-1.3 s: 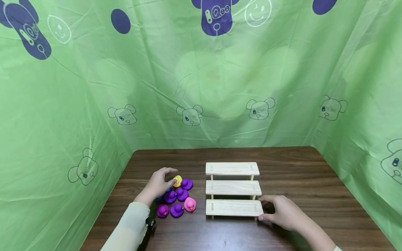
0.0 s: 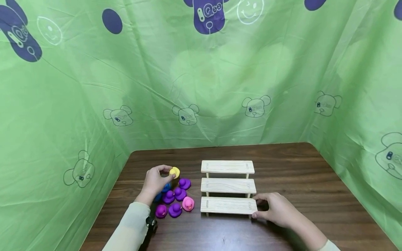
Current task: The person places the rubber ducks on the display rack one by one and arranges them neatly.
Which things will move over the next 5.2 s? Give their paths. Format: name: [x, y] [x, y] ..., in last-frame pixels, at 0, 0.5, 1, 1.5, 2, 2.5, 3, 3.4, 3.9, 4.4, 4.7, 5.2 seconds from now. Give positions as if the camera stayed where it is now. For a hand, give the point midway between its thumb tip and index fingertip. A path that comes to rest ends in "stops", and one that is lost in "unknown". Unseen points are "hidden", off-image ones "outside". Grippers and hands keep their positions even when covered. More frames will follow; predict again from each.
yellow rubber duck: [175, 172] [189, 159] [209, 158] [229, 162] [243, 164] stops
left hand: [172, 173] [186, 159] [207, 157] [229, 160] [244, 163] [247, 164] [247, 164] [245, 162] [226, 158] [198, 156] [179, 158] [165, 172]

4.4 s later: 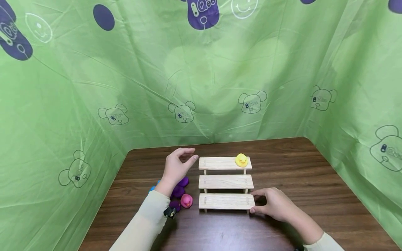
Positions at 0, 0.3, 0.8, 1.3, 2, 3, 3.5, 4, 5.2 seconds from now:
blue rubber duck: [163, 184] [163, 184] [163, 184] [163, 184] [163, 184] [164, 179] [167, 173] [174, 165] [203, 157]
left hand: [195, 154] [176, 156] [163, 170] [163, 180] [162, 183] [161, 176] [164, 172] [172, 165] [201, 155]

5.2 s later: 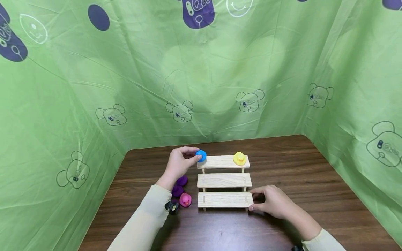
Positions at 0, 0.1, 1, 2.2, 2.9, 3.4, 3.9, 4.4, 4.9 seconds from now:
blue rubber duck: [201, 156] [204, 156] [223, 159] stops
left hand: [199, 154] [202, 154] [223, 156] [215, 155] [183, 159] [158, 170] [154, 187] [152, 194] [153, 196]

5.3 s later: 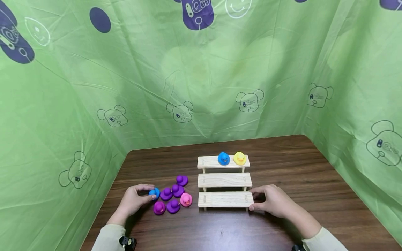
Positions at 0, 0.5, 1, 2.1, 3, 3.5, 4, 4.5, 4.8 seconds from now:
blue rubber duck: [155, 194] [154, 188] [158, 179] [181, 162] [201, 158] [207, 159] stops
left hand: [153, 194] [153, 187] [156, 178] [181, 160] [201, 156] [207, 158] stops

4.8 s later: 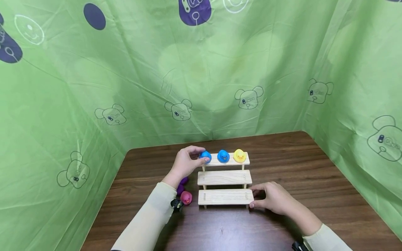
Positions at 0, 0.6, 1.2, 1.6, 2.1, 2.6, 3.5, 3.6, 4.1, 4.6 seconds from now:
purple rubber duck: [166, 193] [166, 193] [166, 193] [166, 193] [166, 193] [164, 189] [165, 189] [165, 189] [168, 182] [177, 177]
left hand: [206, 156] [190, 156] [169, 171] [167, 183] [166, 192] [165, 188] [164, 188] [164, 187] [167, 180] [176, 176]

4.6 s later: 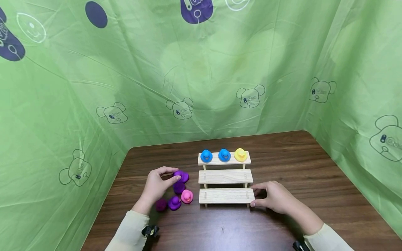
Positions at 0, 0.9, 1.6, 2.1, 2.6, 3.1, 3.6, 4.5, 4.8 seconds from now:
purple rubber duck: [178, 176] [207, 176] [226, 177] [236, 177] [243, 175] stops
left hand: [177, 175] [206, 176] [227, 177] [238, 176] [245, 174] [246, 175] [246, 175] [237, 173] [227, 172]

